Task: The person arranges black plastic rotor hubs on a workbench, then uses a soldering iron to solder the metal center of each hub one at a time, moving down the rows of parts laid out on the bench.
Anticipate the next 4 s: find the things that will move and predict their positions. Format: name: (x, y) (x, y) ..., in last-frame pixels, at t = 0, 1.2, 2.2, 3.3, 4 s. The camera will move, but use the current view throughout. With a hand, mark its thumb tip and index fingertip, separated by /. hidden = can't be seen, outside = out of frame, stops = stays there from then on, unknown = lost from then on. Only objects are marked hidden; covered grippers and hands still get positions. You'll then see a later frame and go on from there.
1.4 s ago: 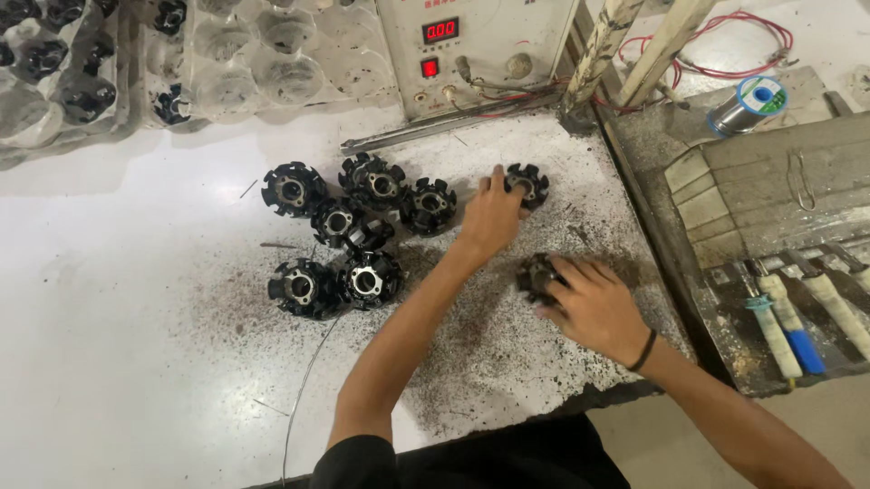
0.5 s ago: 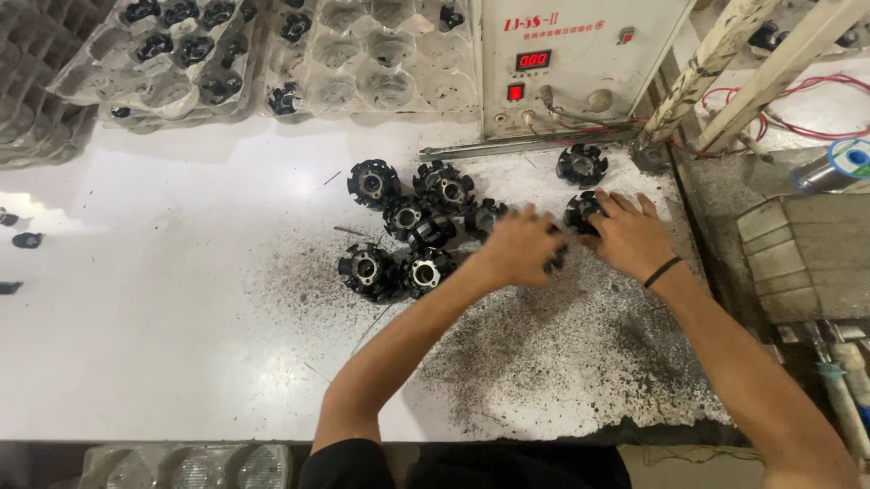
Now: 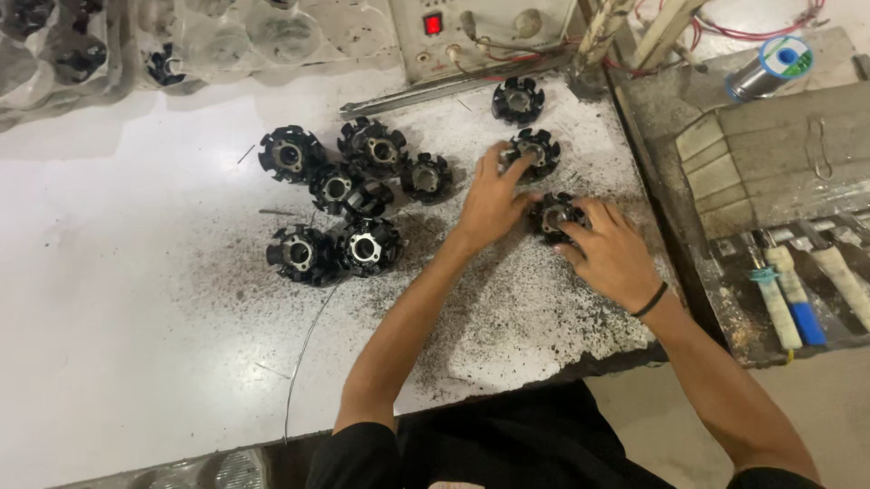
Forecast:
black rotor hub: (533, 153) (536, 120) stops
black rotor hub: (557, 217) (558, 197) (557, 170) stops
black rotor hub: (427, 177) (590, 287) (580, 226) (578, 237) (566, 219)
black rotor hub: (368, 198) (368, 198) (365, 160) (588, 353) (596, 287)
black rotor hub: (367, 247) (367, 247) (367, 247) (367, 247) (360, 211)
left hand: (535, 198)/(528, 160) (573, 251)/(569, 219) (381, 168)/(363, 151) (556, 354)/(584, 335) (407, 220)/(356, 207)
right hand: (560, 252)/(566, 229) (591, 275)/(590, 246) (571, 263)/(582, 226) (591, 279)/(589, 249) (586, 306)/(591, 271)

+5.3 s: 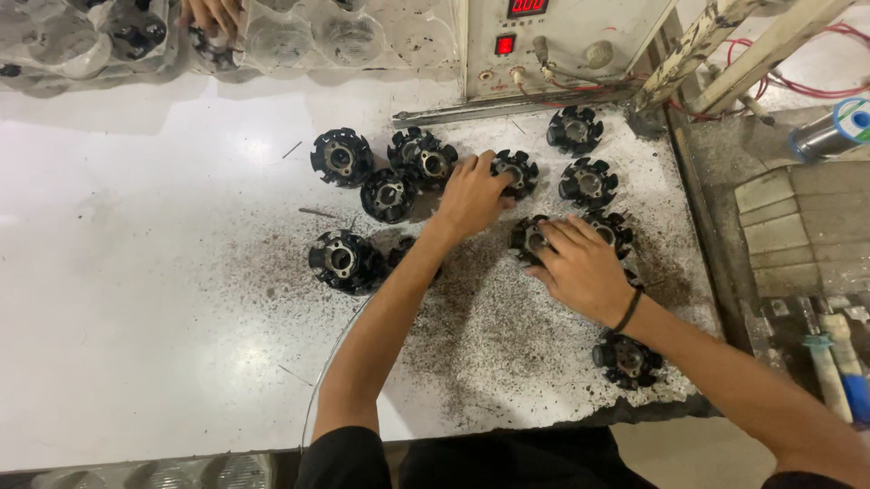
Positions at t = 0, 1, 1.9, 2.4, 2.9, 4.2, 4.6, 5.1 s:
black rotor hub: (514, 173) (522, 131) stops
black rotor hub: (536, 239) (530, 191) (533, 180) stops
black rotor hub: (428, 162) (536, 270) (538, 238) (542, 240) (542, 228) stops
black rotor hub: hidden (422, 173) (534, 362) (552, 321) (554, 311) (551, 280) stops
black rotor hub: (412, 258) (412, 258) (412, 258) (412, 258) (498, 342) (567, 340) stops
black rotor hub: (389, 194) (389, 194) (389, 194) (389, 194) (389, 194) (400, 192) (415, 208) (449, 162)
left hand: (510, 201)/(511, 175) (543, 321)/(560, 276) (500, 372)/(533, 369) (538, 288)/(543, 259) (518, 395)/(511, 361) (406, 216)/(388, 193) (384, 247)/(372, 201) (459, 270)/(452, 240)
right hand: (532, 276)/(540, 251) (558, 240)/(542, 208) (532, 291)/(560, 270) (543, 366)/(564, 337) (556, 356)/(568, 326) (507, 279)/(501, 249) (409, 244)/(373, 183) (444, 195)/(412, 156)

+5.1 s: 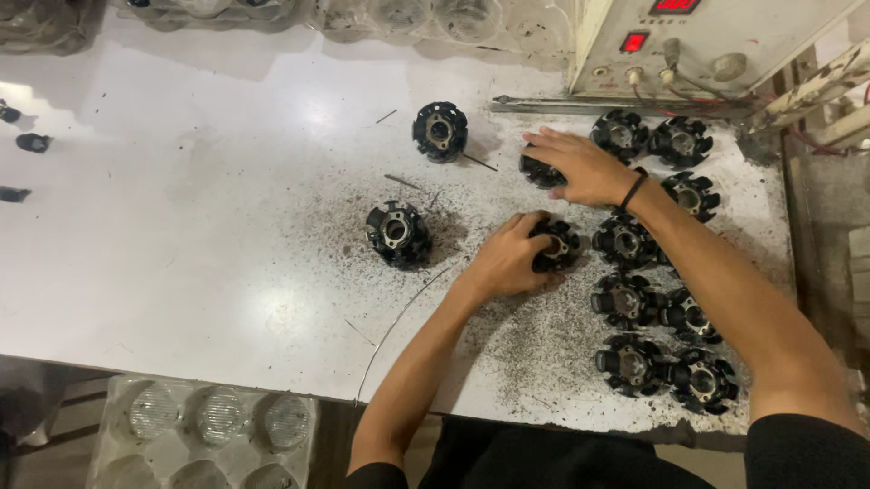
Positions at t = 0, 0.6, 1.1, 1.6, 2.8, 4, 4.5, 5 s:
black rotor hub: (545, 164) (569, 132) (571, 143) stops
black rotor hub: (553, 246) (576, 186) (582, 193) (581, 200) (590, 212) (590, 212) (590, 212) (580, 207)
black rotor hub: (440, 130) (440, 130) (451, 133) (574, 281) (574, 267) (584, 270) (581, 268) (576, 257)
black rotor hub: hidden hidden hidden hidden (494, 237) (580, 329) (577, 320) (577, 320)
black rotor hub: hidden hidden hidden (476, 186) (512, 277) (582, 403) (585, 394) (581, 389)
left hand: (547, 277)/(544, 245) (586, 150)/(587, 123) (461, 160)/(453, 133) (592, 300)/(580, 269) (530, 307)/(521, 252) (564, 358)/(572, 330) (577, 290)/(583, 267) (581, 221)/(585, 203)
right hand: (545, 198)/(521, 152) (552, 218)/(571, 198) (566, 228)/(582, 200) (579, 236)/(585, 206) (589, 298)/(584, 274) (577, 447)/(592, 410) (580, 436)/(598, 412) (612, 385)/(627, 387)

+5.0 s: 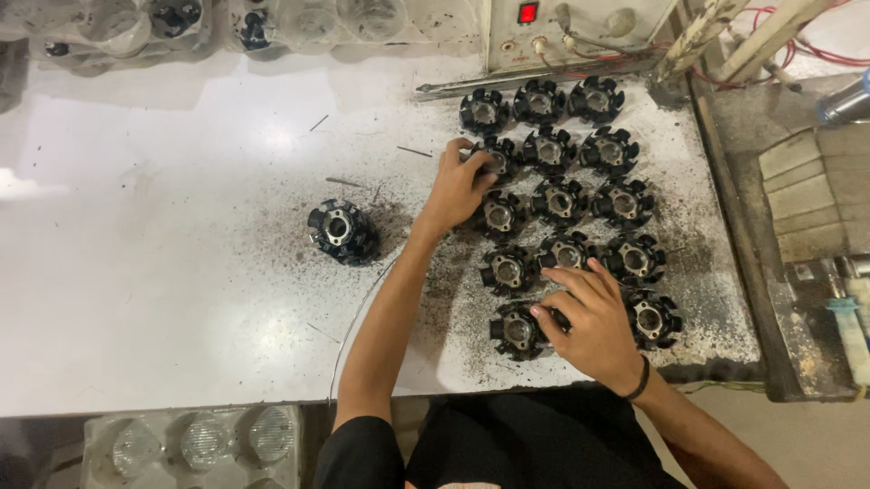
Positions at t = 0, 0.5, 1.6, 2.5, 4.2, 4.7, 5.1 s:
black rotor hub: (339, 228) (353, 215) (427, 154) stops
black rotor hub: hidden hidden (451, 227) (437, 200) (431, 197) stops
black rotor hub: hidden hidden (372, 231) (445, 266) (440, 251) stops
soldering iron with teal collar: (848, 330) (848, 330) (848, 330) (848, 330) (848, 330) (850, 326) (776, 379)
strand of solder wire: (351, 326) hidden hidden hidden hidden (703, 424) (737, 353)
left hand: (494, 173)/(495, 155) (380, 232)/(355, 224) (391, 238)/(386, 221) (431, 226)/(429, 204) (385, 291)/(390, 286) (661, 398)/(696, 390) (732, 364)/(745, 354)
right hand: (535, 309)/(548, 308) (520, 277)/(527, 266) (463, 240)/(442, 223) (447, 302)/(451, 270) (611, 437)/(579, 414) (847, 351)/(869, 344) (774, 387)/(805, 389)

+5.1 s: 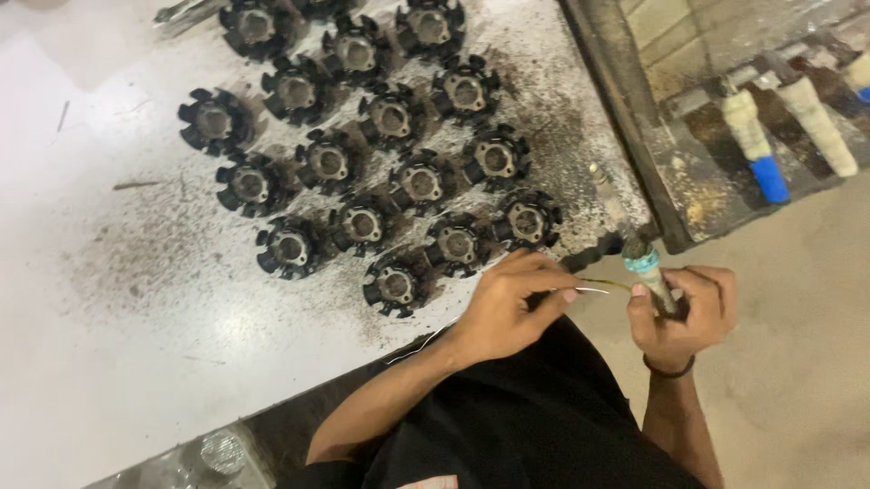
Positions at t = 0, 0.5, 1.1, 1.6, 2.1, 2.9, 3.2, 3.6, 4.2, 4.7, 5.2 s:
soldering iron with teal collar: (644, 266) (492, 229) (314, 239) (265, 241) (259, 236) (271, 239) (266, 236) (254, 240) (203, 174) (191, 179) (187, 181)
strand of solder wire: (571, 288) (380, 270) (190, 252) (180, 258) (193, 238) (206, 242) (204, 241) (203, 237) (147, 184) (158, 166) (159, 170)
left hand: (570, 299)/(581, 284) (507, 253)/(520, 239) (195, 267)/(188, 252) (193, 257)/(185, 239) (203, 254)/(203, 241) (212, 259)/(214, 244) (210, 257)/(211, 242) (211, 254)/(207, 237) (152, 196)/(151, 173) (162, 185)/(166, 176) (161, 182)/(166, 172)
right hand: (639, 282)/(667, 275) (522, 301)/(523, 298) (359, 230)/(343, 215) (291, 240)/(288, 226) (285, 238)/(282, 222) (305, 242)/(294, 223) (302, 241)/(290, 221) (296, 240)/(280, 220) (258, 173)/(250, 154) (246, 179)/(240, 158) (242, 181)/(237, 160)

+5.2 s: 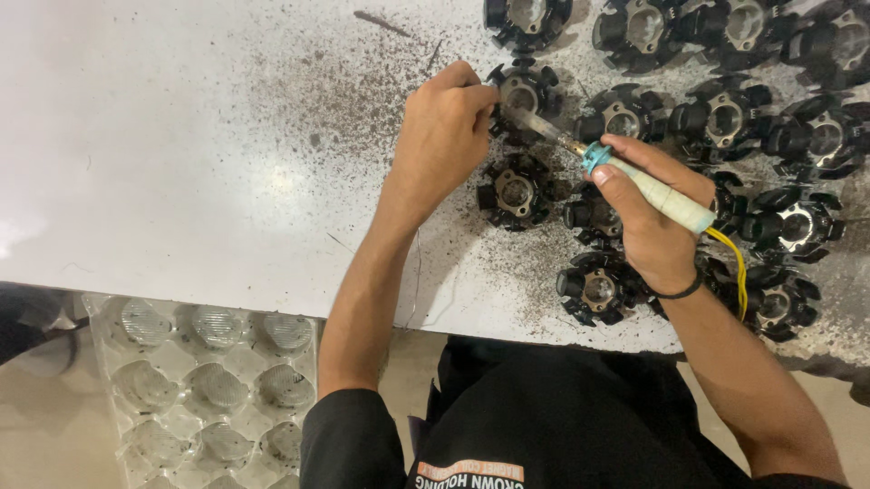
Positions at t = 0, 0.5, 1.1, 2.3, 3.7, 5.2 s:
soldering iron with teal collar: (616, 168) (625, 164) (617, 166) (643, 46) (645, 40) outside
strand of solder wire: (489, 88) (491, 87) (488, 84) outside outside outside
left hand: (481, 103)/(495, 94) (485, 112)/(494, 103) (486, 104)/(490, 102) outside outside outside
right hand: (604, 170)/(609, 140) (615, 168)/(622, 137) (606, 173)/(612, 144) (631, 49)/(635, 15) (637, 40)/(639, 10) outside

